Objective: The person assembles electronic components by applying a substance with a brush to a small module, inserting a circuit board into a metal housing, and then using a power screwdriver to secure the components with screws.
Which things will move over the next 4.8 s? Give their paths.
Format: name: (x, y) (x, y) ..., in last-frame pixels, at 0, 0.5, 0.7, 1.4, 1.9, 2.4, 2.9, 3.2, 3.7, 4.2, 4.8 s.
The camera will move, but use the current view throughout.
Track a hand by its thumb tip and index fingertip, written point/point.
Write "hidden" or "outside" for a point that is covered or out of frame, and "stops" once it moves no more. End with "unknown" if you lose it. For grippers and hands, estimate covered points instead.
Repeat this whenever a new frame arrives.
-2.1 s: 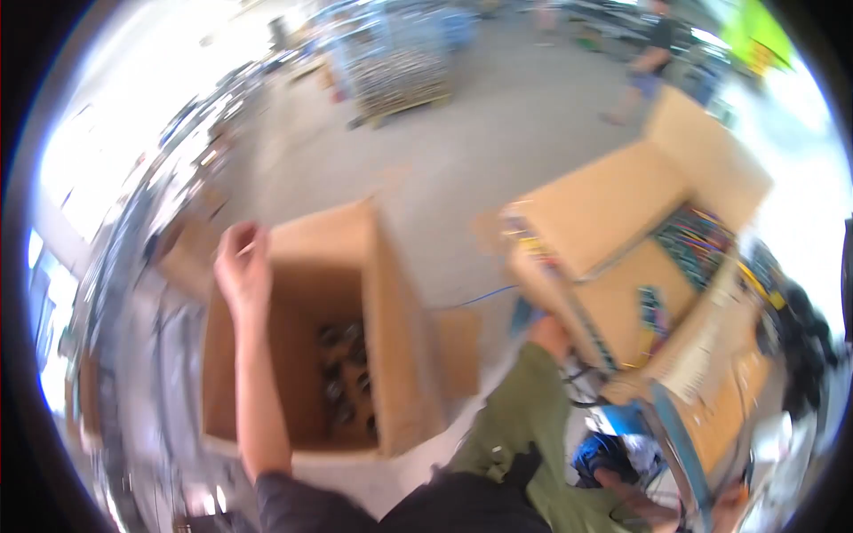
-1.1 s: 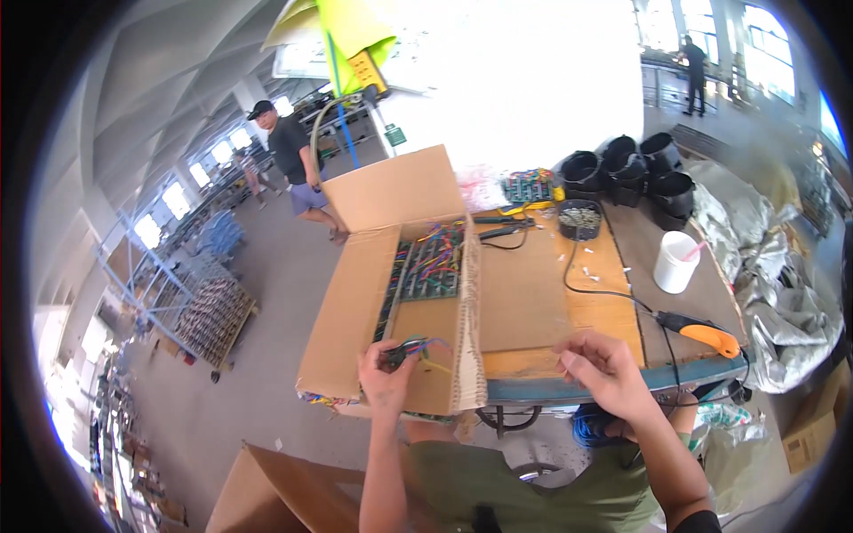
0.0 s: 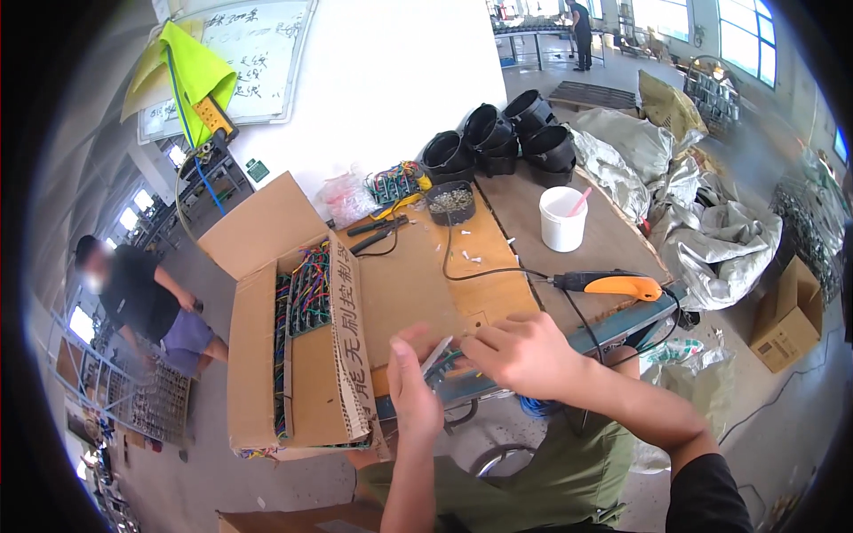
small circuit board module with metal bar and colored wires: (444, 361) (445, 348) (414, 329) (471, 390) (511, 340) (500, 339) (483, 364) (476, 369) (468, 373) (470, 380) (478, 377)
pink plastic paste applicator: (578, 203) (578, 203) (578, 203) (561, 203) (592, 191) (549, 291) (512, 344) (509, 353) (507, 379) (511, 321) (507, 338)
left hand: (386, 343)/(423, 326) (401, 327)/(434, 320) (408, 329)/(410, 306) (490, 401)/(466, 351) (534, 363)/(508, 304) (525, 352)/(493, 305) (494, 374)/(470, 326) (487, 380)/(463, 331) (492, 383)/(457, 334) (484, 391)/(467, 341) (489, 388)/(474, 337)
right hand: (476, 366)/(475, 348) (496, 408)/(486, 398) (540, 397)/(544, 391) (563, 189)/(565, 196) (619, 180)/(615, 186) (584, 273)/(573, 272) (544, 323)/(539, 324) (539, 327)/(532, 329) (535, 355)/(534, 359) (544, 296)/(538, 296) (532, 306)/(526, 309)

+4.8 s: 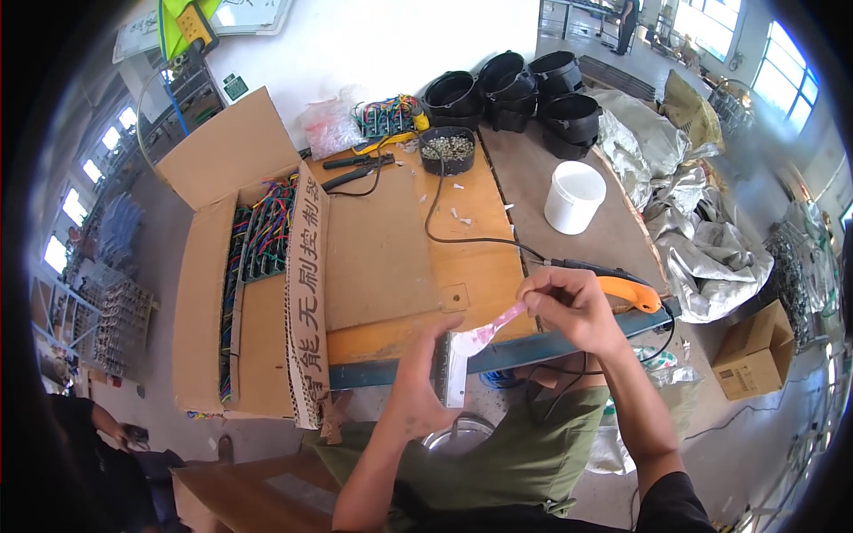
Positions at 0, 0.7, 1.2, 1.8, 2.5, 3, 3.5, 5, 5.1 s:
small circuit board module with metal bar and colored wires: (452, 369) (446, 372) (442, 368) (427, 377) (438, 369) (432, 412) (437, 404) (358, 419) (358, 421)
pink plastic paste applicator: (492, 328) (482, 331) (475, 367) (545, 240) (599, 191) stops
left hand: (461, 381)/(454, 321) (455, 382)/(450, 324) (455, 383)/(441, 322) (444, 392)/(433, 335) (460, 388)/(440, 335) (451, 434)/(435, 383) (461, 423)/(441, 376) (390, 440)/(372, 389) (387, 440)/(366, 392)
right hand: (530, 299)/(522, 301) (514, 299)/(510, 311) (510, 342)/(509, 357) (591, 230)/(581, 252) (643, 340)/(646, 329) (577, 300)/(586, 289) (571, 309)/(585, 294) (496, 315)/(493, 298) (470, 315)/(485, 290)

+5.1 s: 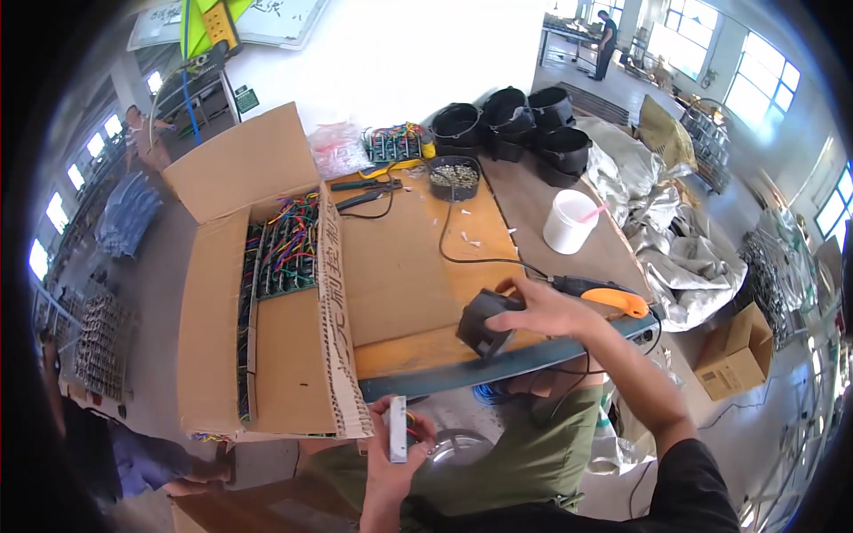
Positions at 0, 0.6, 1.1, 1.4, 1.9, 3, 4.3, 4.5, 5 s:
small circuit board module with metal bar and colored wires: (399, 429) (447, 401) (549, 308) (552, 299) (526, 327) (518, 313) (510, 313) (509, 313) (520, 314)
round black metal housing: (489, 322) (487, 318) (487, 323) (500, 329) (504, 326) (516, 322) (516, 319) stops
left hand: (430, 443)/(403, 401) (485, 409)/(455, 364) (486, 365)/(456, 286) (512, 376)/(445, 306) (521, 355)/(481, 305) (528, 350)/(491, 301) (535, 351)/(479, 289) (538, 343)/(497, 296) (446, 202)/(425, 195)
right hand: (501, 320)/(505, 301) (518, 379)/(517, 341) (582, 303)/(579, 302) (586, 287)/(587, 288) (527, 312)/(529, 306) (531, 309)/(528, 299) (523, 324)/(527, 312) (523, 327)/(525, 312) (599, 272)/(594, 282)

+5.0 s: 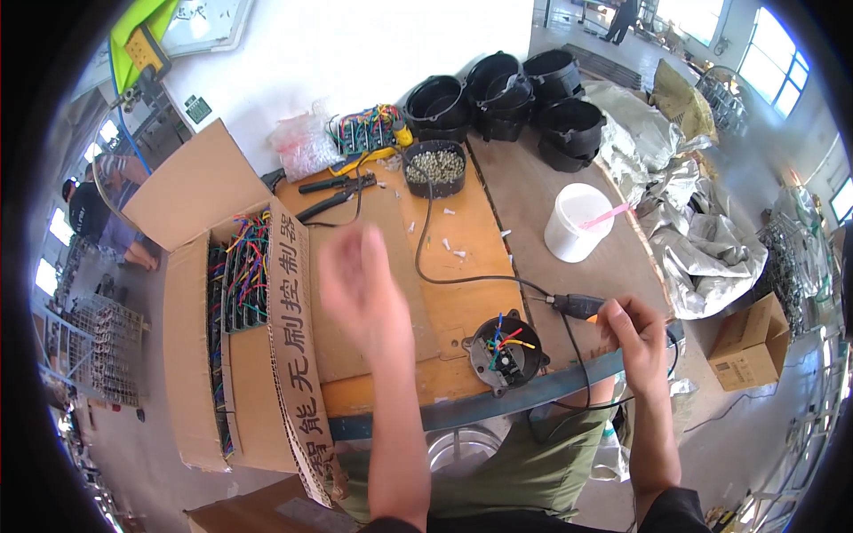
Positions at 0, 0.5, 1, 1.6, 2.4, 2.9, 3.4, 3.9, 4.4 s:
orange and black power screwdriver: (602, 312) (609, 294) (689, 309) (644, 401) (628, 428) (667, 322) (596, 273) (577, 272) (567, 273)
small silver screw: hidden hidden hidden hidden (481, 421) (508, 314) hidden hidden hidden
left hand: (392, 230)/(369, 219) (439, 149)/(442, 151) (409, 128)/(415, 135) (437, 405)/(460, 413) (469, 426)/(482, 410) (519, 408)/(469, 355) (515, 404)/(496, 363) (524, 405)/(445, 352) (521, 404)/(451, 343)
right hand: (601, 314)/(593, 320) (613, 275)/(595, 306) (712, 299)/(686, 263) (686, 418)/(672, 361) (667, 427)/(673, 385) (686, 312)/(684, 263) (533, 289)/(527, 247) (481, 319)/(481, 275) (465, 332)/(463, 287)

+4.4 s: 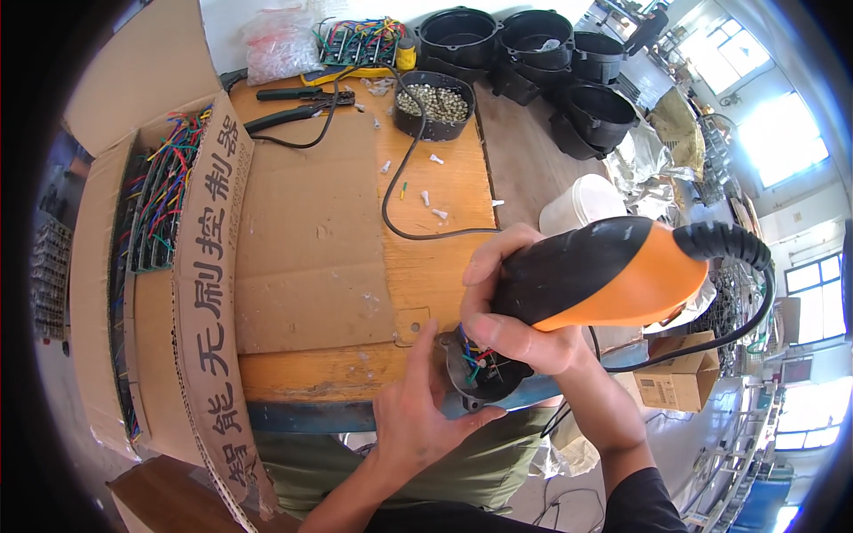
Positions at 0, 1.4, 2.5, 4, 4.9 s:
orange and black power screwdriver: (593, 277) (591, 332) (649, 446) (682, 432) (619, 409)
small silver screw: hidden hidden (467, 459) (535, 420) hidden
left hand: (498, 411)/(426, 324) (487, 396)/(430, 323) (436, 457)/(450, 449) (481, 446)/(446, 389) (493, 400)/(453, 319)
right hand: (479, 329)/(484, 266) (472, 361)/(475, 316) (635, 484)/(659, 442) (694, 452)/(709, 411) (516, 395)/(554, 372)

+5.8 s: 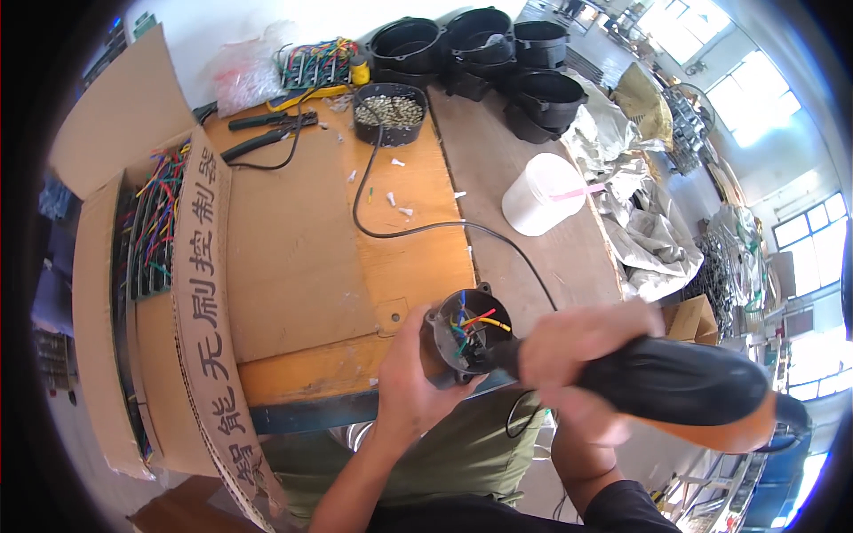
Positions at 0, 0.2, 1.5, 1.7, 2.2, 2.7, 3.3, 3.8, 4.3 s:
small circuit board module with metal bar and colored wires: (471, 337) (472, 336) outside hidden hidden hidden hidden hidden hidden
round black metal housing: (468, 334) (467, 334) outside hidden hidden hidden hidden hidden hidden
orange and black power screwdriver: (646, 382) (640, 312) hidden hidden hidden (556, 249) (568, 287) stops
green panel of joined circuit boards with wires: (155, 269) (155, 269) (155, 269) (155, 269) (155, 269) (155, 269) (147, 233) (141, 259) (137, 411)
left hand: (482, 368)/(432, 303) (482, 369)/(433, 304) outside unknown
right hand: (562, 394)/(587, 340) (582, 318)/(604, 257) unknown

